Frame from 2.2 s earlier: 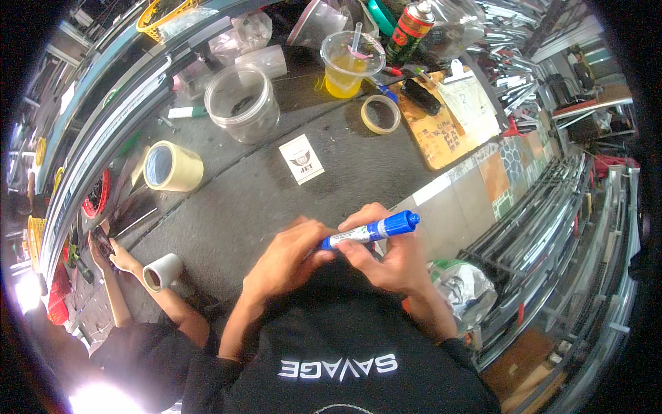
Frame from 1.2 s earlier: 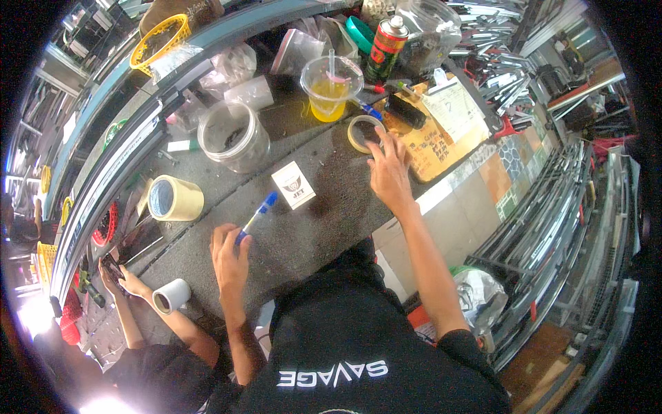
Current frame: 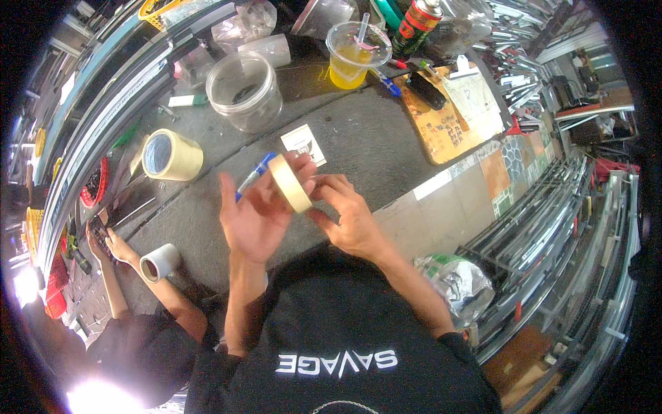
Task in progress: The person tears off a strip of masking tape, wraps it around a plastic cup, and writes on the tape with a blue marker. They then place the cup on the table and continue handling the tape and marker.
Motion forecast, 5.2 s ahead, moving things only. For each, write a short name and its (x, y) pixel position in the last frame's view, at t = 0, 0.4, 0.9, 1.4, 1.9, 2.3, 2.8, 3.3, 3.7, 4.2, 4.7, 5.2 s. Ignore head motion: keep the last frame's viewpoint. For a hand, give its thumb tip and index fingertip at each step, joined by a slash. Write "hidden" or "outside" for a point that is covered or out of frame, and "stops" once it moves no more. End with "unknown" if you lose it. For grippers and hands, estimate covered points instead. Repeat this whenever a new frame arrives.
narrow masking tape roll: (290, 183) (289, 189) (295, 181) (298, 186) (303, 185) (314, 187) (338, 184) (325, 223) (314, 309) (270, 383) (221, 408) (159, 396)
left hand: (219, 172)/(290, 156) (299, 212)/(298, 179) (304, 215)/(307, 192) (314, 223)/(318, 201) (317, 219)/(323, 201) (324, 215)/(335, 202) (340, 221)/(347, 204) (347, 265)/(345, 246) (337, 331)/(329, 322) (284, 398)/(274, 394) (223, 413)/(218, 411) (162, 400)/(158, 397)
right hand: (309, 216)/(308, 195) (311, 219)/(308, 203) (324, 201)/(325, 179) (323, 200)/(320, 174) (342, 188)/(343, 173) (346, 198)/(355, 187) (374, 200)/(379, 191) (359, 225)/(356, 219) (323, 312)/(320, 308) (268, 390)/(264, 386) (218, 407)/(211, 405) (154, 395)/(148, 393)

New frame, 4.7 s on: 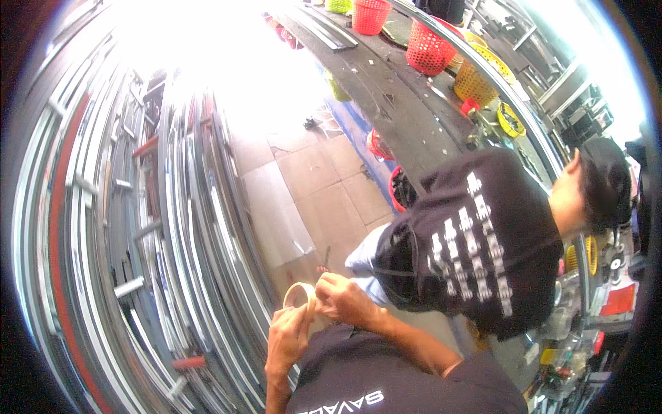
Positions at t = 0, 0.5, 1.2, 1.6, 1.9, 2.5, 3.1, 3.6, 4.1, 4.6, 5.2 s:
narrow masking tape roll: (300, 301) (288, 160) (242, 59) (239, 27) (242, 20) (242, 2) outside outside outside outside outside
left hand: (310, 317)/(311, 306) (290, 176)/(292, 167) (244, 66)/(247, 62) (241, 30)/(242, 29) (243, 22)/(245, 22) (240, 6)/(239, 7) outside outside outside outside outside
right hand: (315, 305)/(319, 294) (302, 165)/(311, 155) (247, 61)/(252, 55) (246, 27)/(248, 25) (248, 19)/(250, 18) (241, 0)/outside outside outside outside outside outside

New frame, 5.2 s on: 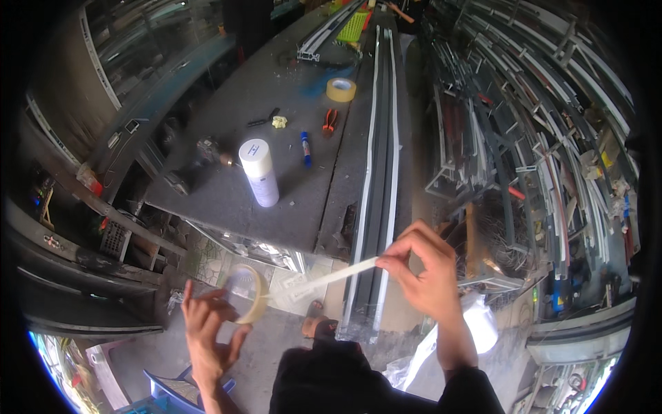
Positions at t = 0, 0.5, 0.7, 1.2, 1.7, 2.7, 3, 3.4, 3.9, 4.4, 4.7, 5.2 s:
narrow masking tape roll: (245, 294) (178, 182) (188, 164) (206, 142) (207, 140) (218, 133) (219, 130) (212, 106) (217, 102) (236, 97) (255, 99) (261, 100)
left hand: (250, 325)/(233, 317) (170, 214)/(166, 200) (177, 186)/(175, 174) (201, 152)/(196, 142) (203, 135)/(200, 127) (211, 128)/(208, 122) (209, 126)/(205, 120) (201, 115)/(199, 111) (207, 111)/(205, 107) (224, 105)/(223, 97) (243, 108)/(242, 97) (249, 108)/(249, 97)
right hand: (376, 264)/(391, 257) (291, 197)/(302, 193) (287, 191)/(296, 191) (272, 186)/(281, 184) (268, 179)/(275, 180) (275, 171)/(281, 171) (273, 165)/(279, 165) (272, 153)/(279, 153) (270, 150)/(276, 150) (256, 160)/(264, 161) (255, 165)/(263, 164) (242, 172)/(259, 156)

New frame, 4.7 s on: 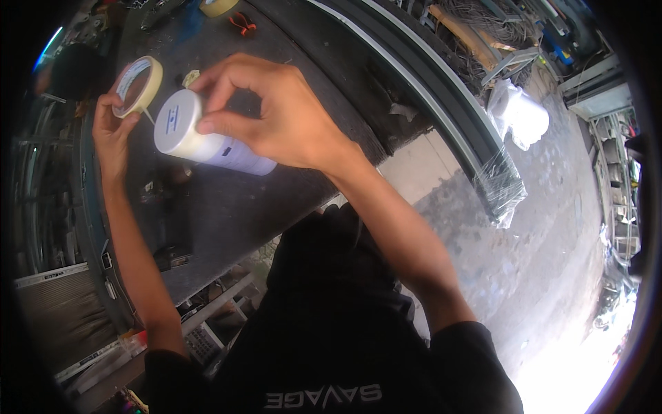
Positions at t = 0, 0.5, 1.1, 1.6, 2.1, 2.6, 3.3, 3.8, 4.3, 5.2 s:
narrow masking tape roll: (137, 87) (143, 79) (174, 66) (193, 56) (222, 29) (207, 29) (195, 44) (176, 156) (150, 267) (526, 181)
spray paint can with white cap: (215, 143) (215, 143) (215, 143) (215, 143) (223, 177) (205, 201) (186, 195) (201, 170) (222, 170) (183, 201)
left hand: (135, 112)/(121, 104) (140, 102)/(128, 95) (164, 94)/(156, 76) (156, 100)/(164, 61) (250, 202)/(198, 158) (207, 233)/(173, 188) (200, 216)/(192, 187) (233, 192)/(203, 165) (205, 181)/(192, 162) (220, 211)/(180, 194)
right hand: (205, 130)/(214, 114) (200, 161)/(199, 115) (224, 109)/(239, 76) (217, 64)/(214, 58) (249, 47)/(252, 40) (257, 81)/(260, 45) (213, 155)/(249, 90) (210, 292)/(204, 234) (185, 358)/(201, 350) (565, 169)/(578, 112)

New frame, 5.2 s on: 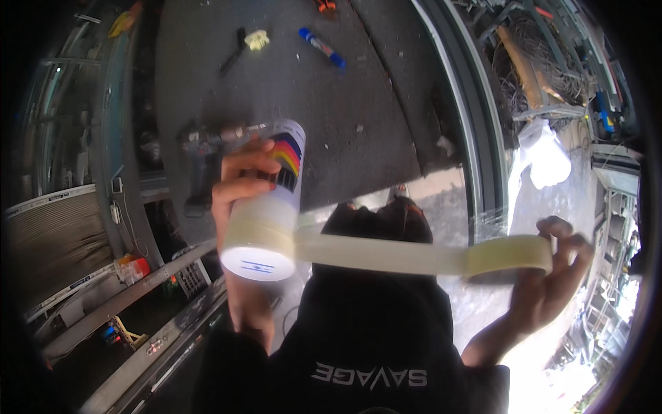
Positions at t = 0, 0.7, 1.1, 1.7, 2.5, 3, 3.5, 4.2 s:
narrow masking tape roll: (507, 259) (582, 232) (549, 220) (505, 213) (427, 223) (439, 228) (517, 224) (461, 223)
spray paint can with white cap: (269, 197) (306, 208) (282, 209) (271, 226) (256, 221) (265, 238) (287, 222) (293, 235)
left hand: (290, 202)/(260, 183) (320, 256)/(328, 236) (298, 295)/(303, 237) (300, 281)/(257, 266) (284, 299)/(216, 281) (314, 260)/(235, 287) (303, 236)/(294, 244) (325, 244)/(263, 262)
right hand: (533, 267)/(567, 233) (600, 229)/(616, 188) (573, 234)/(583, 184) (535, 222)/(536, 164) (460, 230)/(455, 188) (480, 232)/(460, 197) (552, 218)/(535, 206) (488, 204)/(471, 206)

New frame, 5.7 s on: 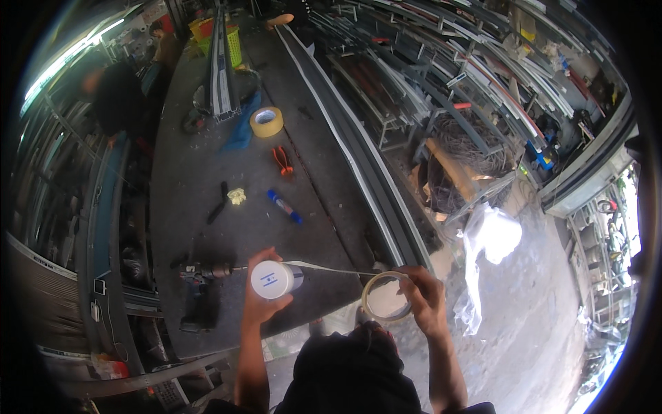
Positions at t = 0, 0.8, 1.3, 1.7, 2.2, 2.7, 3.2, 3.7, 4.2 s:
narrow masking tape roll: (388, 296) (363, 268) (349, 256) (342, 254) (330, 256) (324, 271) (309, 294) stops
spray paint can with white cap: (277, 278) (270, 271) (270, 268) (270, 267) (268, 270) (266, 267) (266, 268) (272, 270) (275, 270)
left hand: (293, 298)/(271, 254) (289, 289)/(267, 247) (281, 288)/(266, 244) (290, 276)/(260, 244) (296, 277)/(245, 255) (311, 295)/(318, 283) (301, 301)/(310, 292) (286, 279)/(272, 241) (285, 271)/(273, 245)
right hand: (402, 281)/(398, 273) (384, 254)/(382, 248) (373, 250)/(363, 234) (369, 241)/(359, 256) (355, 237)/(346, 245) (332, 256)/(339, 264) (288, 252)/(282, 241) (288, 256)/(287, 247) (283, 253)/(288, 250)

